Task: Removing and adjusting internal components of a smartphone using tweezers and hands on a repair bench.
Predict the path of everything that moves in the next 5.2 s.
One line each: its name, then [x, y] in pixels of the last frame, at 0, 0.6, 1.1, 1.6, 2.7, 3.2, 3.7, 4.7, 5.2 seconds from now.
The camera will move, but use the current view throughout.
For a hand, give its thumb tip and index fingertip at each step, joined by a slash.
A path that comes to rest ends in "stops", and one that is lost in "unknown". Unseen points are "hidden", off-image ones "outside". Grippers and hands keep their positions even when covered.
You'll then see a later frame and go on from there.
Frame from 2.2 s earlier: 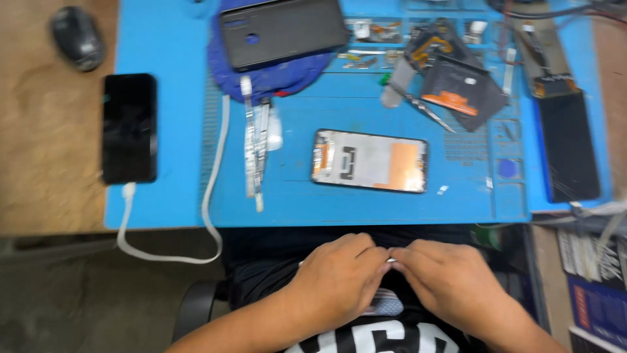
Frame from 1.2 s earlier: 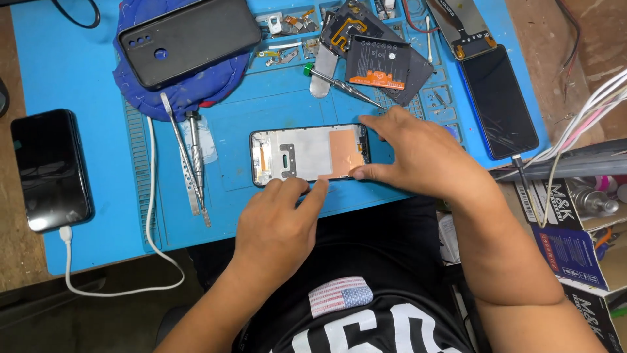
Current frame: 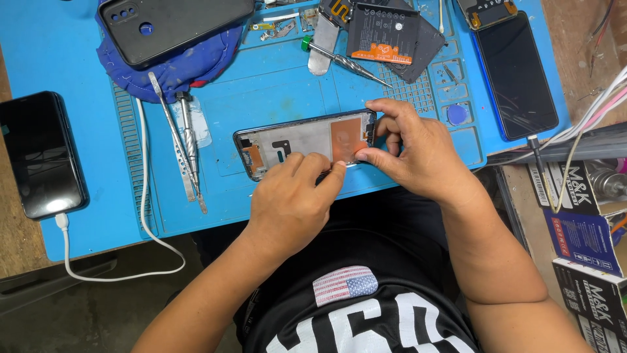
smartphone midframe with copper patch: [306, 143] [305, 142] [305, 141] [308, 95] [305, 95] [305, 95] [300, 97] [295, 105] [294, 104]
thin metal scraping tool: [348, 164] [343, 164] [350, 165] [321, 145] [316, 148] [314, 146] [309, 146] [303, 169] [306, 172]
left hand: [329, 165]/[339, 165] [324, 165]/[332, 167] [324, 172]/[333, 167] [297, 158]/[303, 161] [295, 164]/[298, 167] [288, 167]/[297, 162] [287, 165]/[293, 157] [282, 179]/[289, 186] [285, 184]/[294, 186]
right hand: [359, 157]/[371, 106] [360, 156]/[370, 106] [357, 157]/[369, 104] [350, 133]/[372, 91] [348, 137]/[360, 91] [357, 127]/[361, 89] [360, 125]/[356, 93] [343, 148]/[340, 109] [342, 149]/[339, 119]

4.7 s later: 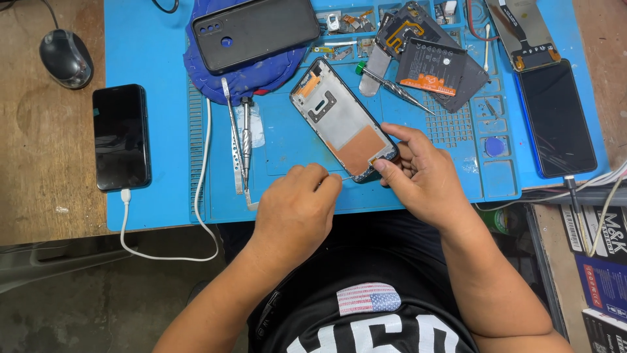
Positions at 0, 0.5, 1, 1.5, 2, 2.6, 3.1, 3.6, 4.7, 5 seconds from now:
smartphone midframe with copper patch: [344, 120] [343, 119] [343, 118] [342, 119] [342, 119] [344, 109] [394, 87] [402, 86] [428, 81] [434, 80]
thin metal scraping tool: [346, 177] [346, 181] [345, 181] [348, 180] [352, 178] [338, 180] [346, 157] [350, 152] [365, 147] [365, 145]
left hand: [325, 184]/[330, 191] [325, 189]/[333, 193] [322, 190]/[332, 192] [326, 188]/[333, 193] [334, 192]/[335, 191] [313, 187]/[321, 197] [320, 164]/[333, 160] [323, 159]/[331, 167] [344, 155]/[353, 160] [341, 156]/[351, 155]
right hand: [383, 163]/[385, 128] [382, 163]/[383, 136] [380, 164]/[382, 135] [379, 164]/[381, 135] [378, 163]/[380, 135] [381, 137]/[373, 122] [401, 140]/[407, 121] [396, 142]/[409, 124] [401, 138]/[420, 122] [402, 138]/[421, 122]

